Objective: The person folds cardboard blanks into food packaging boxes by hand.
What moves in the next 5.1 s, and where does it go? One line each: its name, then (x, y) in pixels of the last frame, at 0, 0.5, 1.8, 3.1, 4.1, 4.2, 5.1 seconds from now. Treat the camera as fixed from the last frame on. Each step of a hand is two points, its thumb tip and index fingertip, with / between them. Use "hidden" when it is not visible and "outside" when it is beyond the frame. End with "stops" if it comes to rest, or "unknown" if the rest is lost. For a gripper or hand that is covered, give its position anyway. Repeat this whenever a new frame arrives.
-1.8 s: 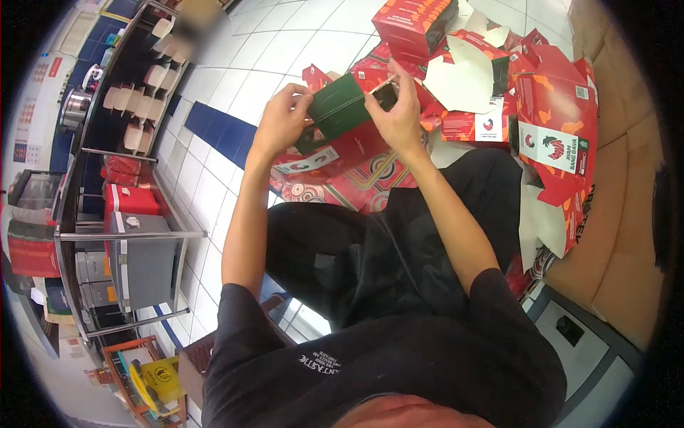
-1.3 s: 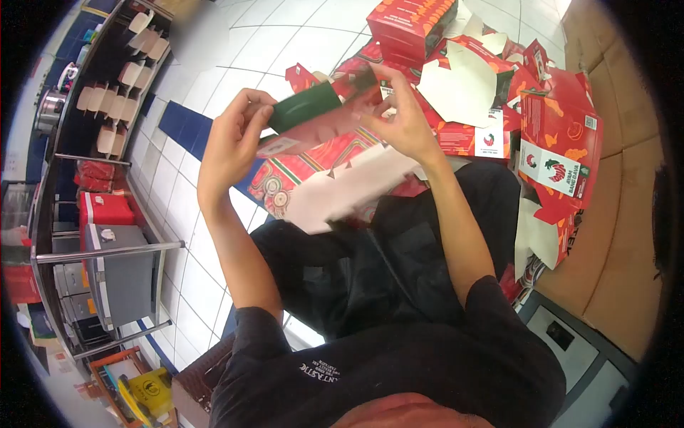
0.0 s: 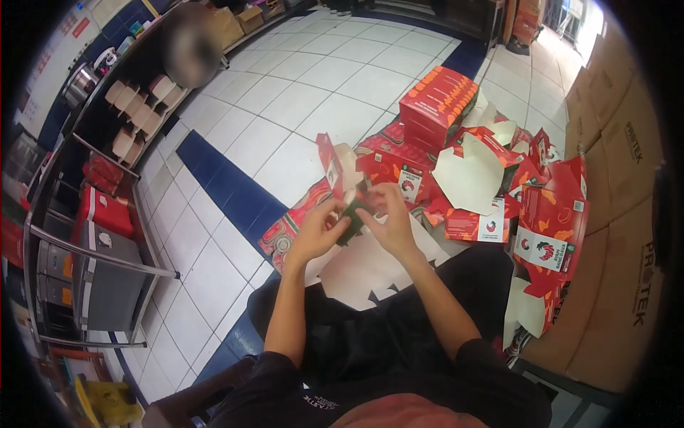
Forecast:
red and green cardboard food box: (351, 212) (300, 192) (315, 199) (321, 202) (311, 228) (317, 223) (351, 210)
left hand: (349, 221)/(347, 211) (338, 208)/(326, 206) (359, 207)/(352, 187) (351, 204)/(320, 186) (329, 211)/(325, 201) (346, 210)/(342, 200) (350, 221)/(354, 214)
right hand: (362, 213)/(367, 193) (360, 229)/(354, 197) (366, 214)/(366, 211) (361, 216)/(349, 201) (367, 216)/(362, 203) (366, 216)/(362, 205) (365, 226)/(359, 206)

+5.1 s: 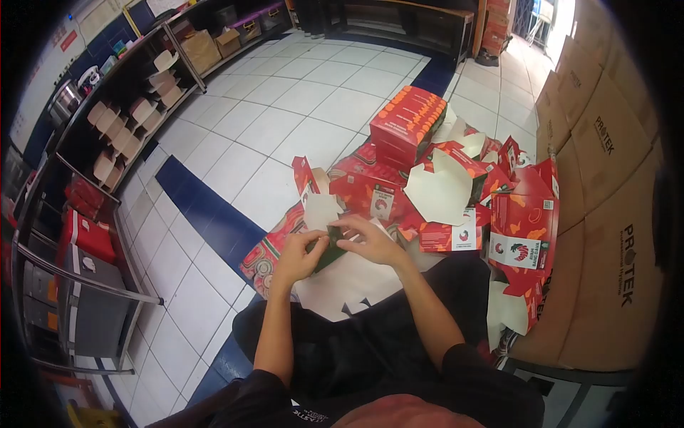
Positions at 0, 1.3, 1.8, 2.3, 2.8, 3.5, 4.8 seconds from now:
red and green cardboard food box: (326, 230) (320, 243) (316, 246) (392, 181) (382, 223) stops
red and green cardboard food box: (353, 280) (353, 280) (353, 280) (353, 280) (349, 258) (328, 224) (307, 235)
left hand: (326, 240)/(329, 233) (313, 234)/(314, 228) (313, 232)/(312, 227) (314, 233)/(306, 221) (367, 300)/(373, 284) (299, 227)/(301, 227) (309, 242)/(307, 234)
right hand: (341, 244)/(333, 225) (332, 245)/(328, 237) (323, 260)/(320, 243) (454, 180)/(430, 164) (431, 187)/(401, 177) (349, 222)/(353, 201) (339, 228)/(344, 214)

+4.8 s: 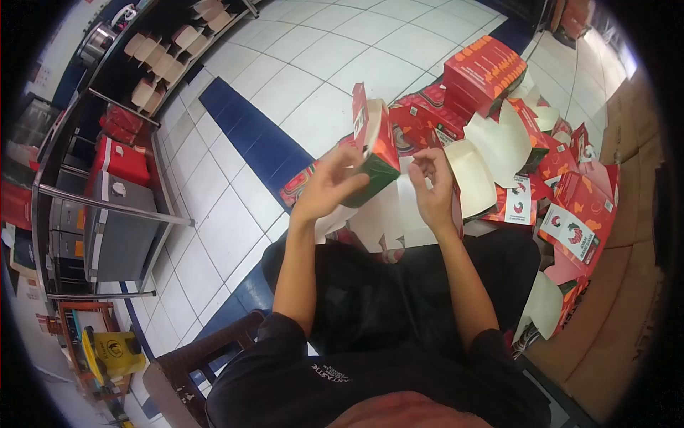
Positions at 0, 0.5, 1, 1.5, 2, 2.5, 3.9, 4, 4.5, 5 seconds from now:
red and green cardboard food box: (369, 171) (331, 153) (327, 176) (337, 161) (310, 127) (356, 162) (331, 160) (357, 146) (384, 178) (385, 168)
left hand: (368, 179)/(367, 169) (378, 166)/(367, 161) (388, 168)/(378, 154) (396, 165)/(388, 151) (380, 172)/(379, 153) (385, 164)/(358, 138) (397, 171)/(385, 148) (394, 170)/(384, 151) (382, 195)/(383, 181) (377, 177)/(372, 160)
right hand: (403, 170)/(411, 155) (381, 196)/(383, 161) (398, 182)/(395, 166) (394, 179)/(397, 162) (388, 194)/(398, 148) (403, 182)/(390, 153) (403, 171)/(398, 160) (401, 174)/(395, 165) (409, 170)/(404, 163) (413, 169)/(405, 154)

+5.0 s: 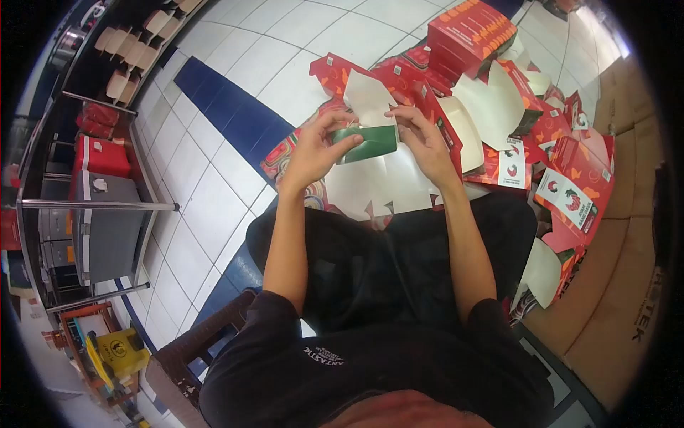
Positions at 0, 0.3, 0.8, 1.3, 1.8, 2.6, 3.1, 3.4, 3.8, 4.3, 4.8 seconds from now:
red and green cardboard food box: (367, 128) (372, 123) (362, 135) (365, 130) (356, 138) (361, 139) (359, 140) (359, 143) (358, 145) (362, 139) (457, 76)
left hand: (359, 139)/(353, 122) (356, 137)/(349, 121) (360, 143)/(357, 130) (358, 144)/(355, 132) (352, 142)/(349, 132) (356, 146)/(353, 138) (355, 141)/(355, 132) (355, 141)/(355, 133) (356, 138)/(355, 129) (357, 129)/(359, 131) (337, 111)/(340, 107)
right hand: (398, 130)/(389, 114) (404, 128)/(400, 113) (379, 144)/(374, 132) (382, 133)/(386, 127) (379, 146)/(374, 136) (377, 147)/(382, 139) (377, 143)/(376, 135) (376, 145)/(373, 137) (370, 152)/(368, 135) (368, 164)/(372, 128) (504, 101)/(491, 85)

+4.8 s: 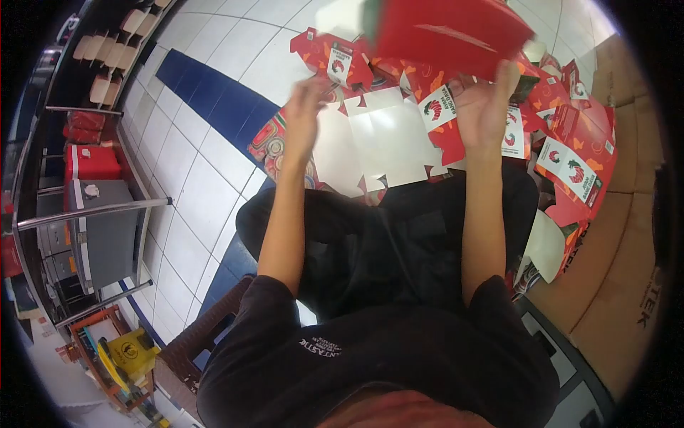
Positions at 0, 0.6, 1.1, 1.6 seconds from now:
red and green cardboard food box: (444, 37) (427, 65) stops
red and green cardboard food box: (374, 142) (363, 129) (356, 151) (327, 135)
left hand: (317, 85)/(321, 81) (388, 177)/(392, 159) (320, 147)/(326, 149) (280, 151)/(277, 147)
right hand: (498, 64)/(482, 49) (495, 70)/(435, 40) (381, 130)/(363, 102) (369, 116)/(366, 112)

